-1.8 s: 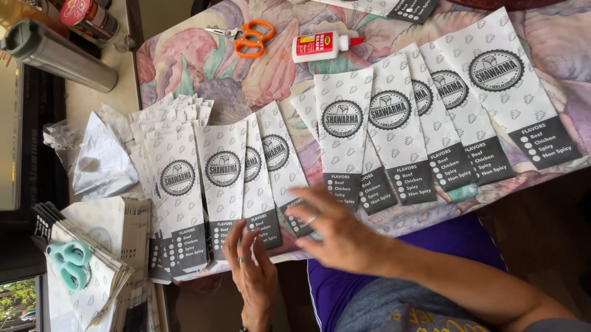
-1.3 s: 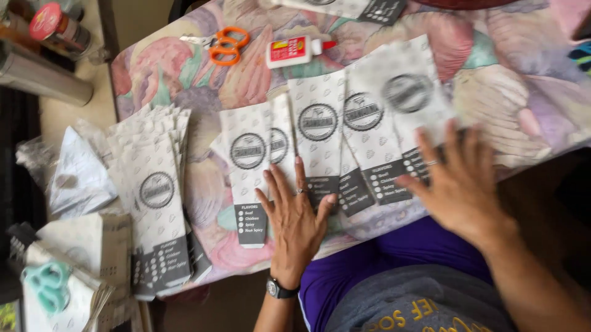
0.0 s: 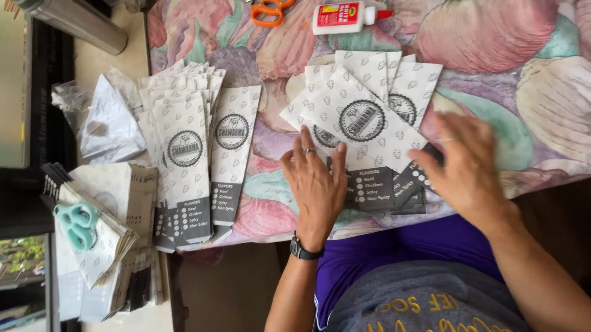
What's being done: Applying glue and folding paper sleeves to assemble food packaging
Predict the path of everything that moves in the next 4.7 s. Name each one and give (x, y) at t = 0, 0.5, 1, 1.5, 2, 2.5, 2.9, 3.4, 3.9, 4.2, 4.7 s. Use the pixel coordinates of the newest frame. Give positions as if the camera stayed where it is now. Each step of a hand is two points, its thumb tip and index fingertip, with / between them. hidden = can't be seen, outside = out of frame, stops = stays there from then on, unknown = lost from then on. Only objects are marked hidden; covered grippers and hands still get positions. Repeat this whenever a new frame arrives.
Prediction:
bunch of shawarma paper sleeves: (369, 131) (379, 125) (366, 113) (370, 113) (368, 154) (359, 153) (348, 160) (402, 122) (351, 145) (377, 157) (353, 172)
left hand: (347, 148)/(306, 127) (386, 163)/(346, 132) (395, 179)/(358, 142) (398, 184)/(367, 156) (357, 174)/(341, 142) (329, 176)/(296, 180) (274, 171)/(222, 172) (272, 171)/(233, 168) (317, 171)/(316, 164) (319, 174)/(323, 161) (291, 194)/(242, 171)
right hand: (405, 155)/(428, 120) (393, 158)/(414, 102) (387, 155)/(413, 112) (413, 146)/(414, 125) (442, 158)/(425, 156) (423, 171)/(411, 136) (430, 145)/(410, 146) (463, 117)/(444, 122) (435, 144)/(411, 136) (404, 156)/(388, 132) (435, 144)/(408, 150)

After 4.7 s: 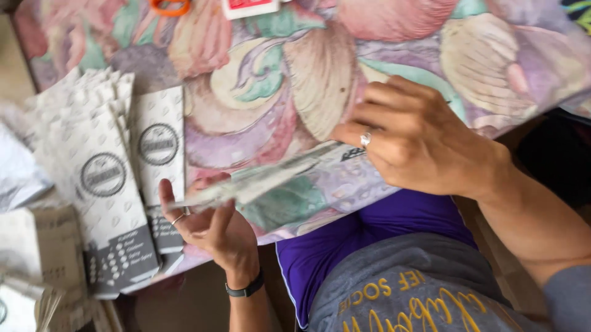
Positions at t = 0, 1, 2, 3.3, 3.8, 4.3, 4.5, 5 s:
bunch of shawarma paper sleeves: (286, 169) (317, 134) (315, 144) (314, 149) (314, 149) stops
left hand: (231, 202)/(169, 188) (261, 173)/(214, 143) (261, 181)/(220, 153) (261, 181)/(225, 151) (263, 181)/(225, 152) (263, 177)/(221, 148) stops
right hand: (364, 123)/(338, 134) (385, 133)/(406, 77) (401, 114)/(401, 97) (411, 103)/(411, 91) (404, 105)/(403, 95) (407, 110)/(404, 92) (404, 112)/(400, 96) (410, 117)/(405, 100)

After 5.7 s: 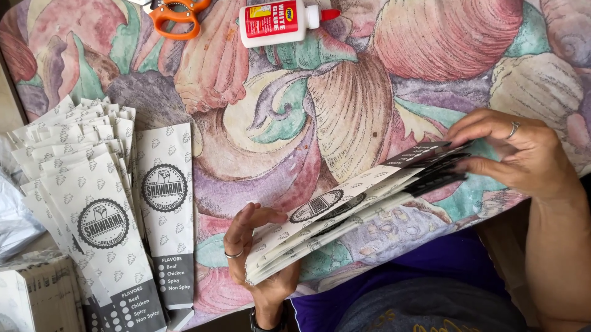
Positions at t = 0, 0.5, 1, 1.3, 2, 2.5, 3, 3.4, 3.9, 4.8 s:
bunch of shawarma paper sleeves: (351, 207) (355, 204) (355, 204) (354, 203) (354, 203) (353, 201) (349, 207) (360, 208) (361, 211) (373, 279)
left hand: (294, 242)/(250, 208) (299, 241)/(252, 207) (296, 241)/(254, 207) (298, 240)/(257, 209) (294, 236)/(256, 208) (294, 235)/(257, 208) (295, 241)/(251, 217) (302, 243)/(243, 221) (301, 243)/(270, 217) (502, 317)/(462, 286)
right hand: (456, 173)/(455, 142) (462, 153)/(458, 142) (458, 157)/(459, 146) (454, 152)/(455, 138) (450, 156)/(442, 146) (455, 154)/(447, 144) (442, 177)/(443, 158) (437, 189)/(443, 151) (442, 187)/(440, 157) (480, 306)/(508, 290)

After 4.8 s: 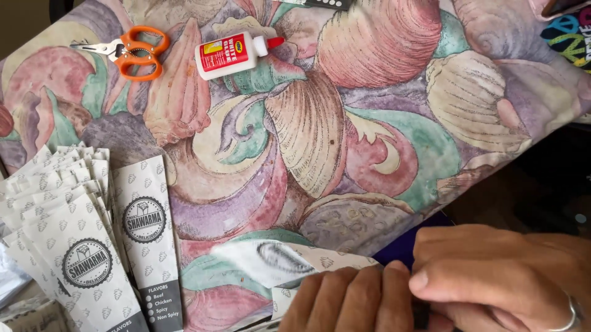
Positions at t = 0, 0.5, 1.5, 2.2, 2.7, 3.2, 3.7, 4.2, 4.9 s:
bunch of shawarma paper sleeves: (319, 277) (287, 253) (290, 252) (296, 256) (384, 179) (353, 183) (358, 180) (331, 168) (335, 167)
left hand: (426, 293)/(398, 271) (409, 301)/(404, 297) (358, 238)/(349, 235) (335, 237)/(338, 242) (257, 245)/(258, 217) (285, 227)/(263, 187) (300, 211)/(283, 189) (264, 214)/(244, 195) (263, 210)/(237, 191)
right hand: (414, 287)/(421, 267) (405, 310)/(401, 297) (366, 231)/(366, 223) (405, 241)/(380, 192) (499, 132)/(481, 117) (414, 153)/(409, 130) (441, 121)/(427, 74) (334, 5)/outside (411, 146)/(377, 101)

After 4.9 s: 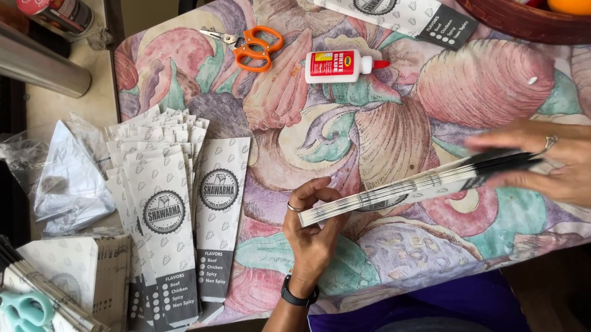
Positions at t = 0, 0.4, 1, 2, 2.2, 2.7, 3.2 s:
bunch of shawarma paper sleeves: (417, 187) (408, 112) (396, 16) hidden hidden hidden hidden
shawarma paper sleeve: (218, 209) (218, 209) (289, 194) (409, 161) (407, 168) (406, 173) (404, 176)
shawarma paper sleeve: (167, 231) (167, 231) (217, 228) (285, 210) stops
thin stack of shawarma paper sleeves: hidden hidden (189, 252) (239, 250) stops
left hand: (340, 207)/(325, 183) (204, 215)/(196, 201) (300, 217)/(270, 187) (442, 270)/(435, 252) (444, 273)/(439, 260) (440, 261)/(439, 254) (430, 261)/(437, 255)

